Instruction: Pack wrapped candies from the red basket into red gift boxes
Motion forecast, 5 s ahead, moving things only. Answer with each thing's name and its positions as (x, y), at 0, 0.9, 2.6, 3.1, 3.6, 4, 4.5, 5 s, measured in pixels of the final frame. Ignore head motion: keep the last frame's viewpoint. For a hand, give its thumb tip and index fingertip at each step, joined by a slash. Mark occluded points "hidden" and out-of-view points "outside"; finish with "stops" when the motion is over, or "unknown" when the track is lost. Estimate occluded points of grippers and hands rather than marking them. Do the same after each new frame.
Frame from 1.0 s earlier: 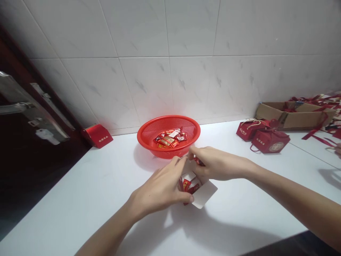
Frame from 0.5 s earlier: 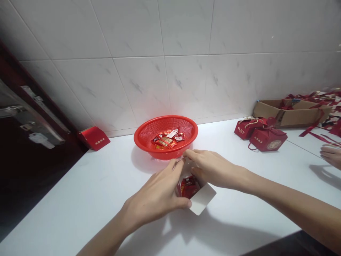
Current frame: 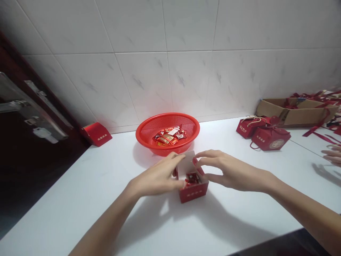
right hand: (203, 175)/(195, 174) (214, 136)/(204, 136) (202, 186)/(202, 156) (198, 194)/(192, 165) (199, 197)/(192, 166) (198, 199)/(191, 168) (197, 197)/(190, 168) (197, 192)/(190, 168)

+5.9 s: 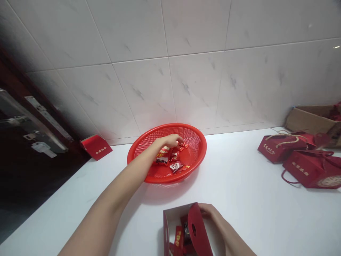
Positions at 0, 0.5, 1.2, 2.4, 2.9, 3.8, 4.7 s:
red gift box with gold print: (186, 231) (187, 231) (187, 231) outside outside outside outside
red and white wrapped candy: hidden hidden (177, 153) (181, 196) (185, 220) (185, 230) (174, 245)
left hand: (175, 147)/(184, 145) (171, 147)/(180, 142) (174, 161)/(176, 162) (184, 209)/(169, 193) (190, 232)/(183, 198) (181, 243)/(182, 215) (174, 243)/(175, 250)
right hand: outside/(191, 206) outside/(191, 207) outside/(192, 206) (182, 216)/(184, 217) (199, 229)/(201, 235) (201, 237)/(202, 239) outside

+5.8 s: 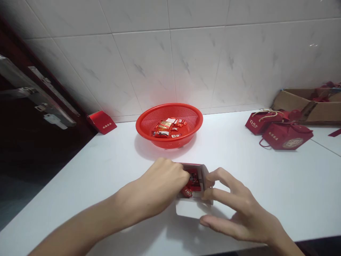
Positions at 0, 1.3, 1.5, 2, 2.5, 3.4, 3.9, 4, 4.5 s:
red gift box with gold print: (193, 186) (183, 191) (183, 185) (180, 197) (177, 196) (179, 193) (193, 176) (194, 173) (196, 173)
left hand: (178, 182)/(180, 190) (188, 162)/(187, 170) (185, 162)/(182, 171) (171, 190)/(167, 199) (177, 192)/(180, 193) (167, 189)/(169, 196) (183, 166)/(194, 166) (185, 166)/(197, 156) (183, 163)/(191, 147)
right hand: (204, 215)/(204, 204) (204, 188)/(196, 190) (206, 197)/(197, 198) (206, 214)/(193, 211) (201, 214)/(188, 212) (202, 207)/(189, 207) (212, 185)/(205, 182) (213, 182)/(206, 180) (211, 169)/(209, 166)

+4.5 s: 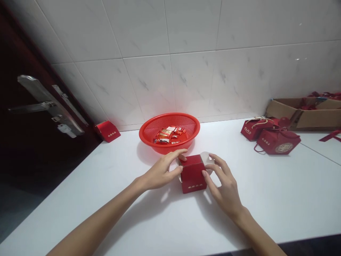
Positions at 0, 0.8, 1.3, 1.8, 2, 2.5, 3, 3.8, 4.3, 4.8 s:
red gift box with gold print: (193, 174) (194, 174) (194, 174) (194, 177) (194, 178) (195, 176) (195, 177) (197, 176) (238, 169) hidden
left hand: (182, 166)/(189, 151) (191, 162)/(195, 154) (191, 168)/(190, 152) (185, 166)/(193, 164) (186, 169)/(194, 165) (192, 172)/(193, 165) (193, 172)/(193, 165) (192, 174)/(194, 162) (191, 175)/(192, 159) (191, 174)/(193, 162)
right hand: (206, 171)/(205, 168) (207, 168)/(209, 154) (202, 172)/(197, 163) (193, 183)/(195, 165) (193, 185)/(195, 164) (196, 180)/(196, 161) (196, 181)/(198, 159) (198, 182)/(194, 159) (238, 168)/(234, 149) unknown

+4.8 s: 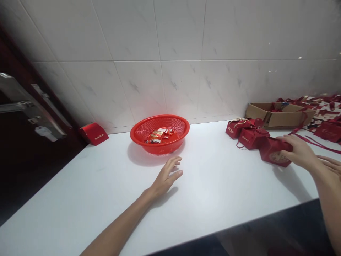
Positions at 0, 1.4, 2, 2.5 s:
left hand: (182, 170)/(183, 159) (87, 134)/(91, 132) unknown

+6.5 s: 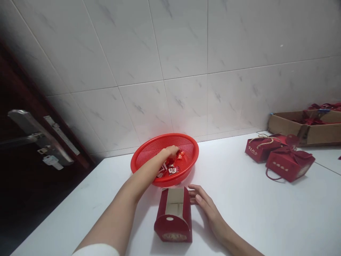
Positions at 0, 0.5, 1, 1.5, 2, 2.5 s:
gold and red candy packet: hidden hidden (161, 161) (179, 153) (181, 157) (181, 157)
dark red wrapped candy: hidden hidden hidden hidden (157, 172) (163, 156)
left hand: (177, 161)/(177, 159) (166, 160)/(165, 155) (159, 171)/(159, 164) (173, 151)/(164, 149) (158, 176)/(157, 166) (165, 156)/(155, 152)
right hand: (196, 193)/(187, 189) (196, 194)/(187, 189) (194, 195)/(186, 190) (193, 198)/(186, 192) (192, 200)/(185, 193) (191, 201)/(184, 194)

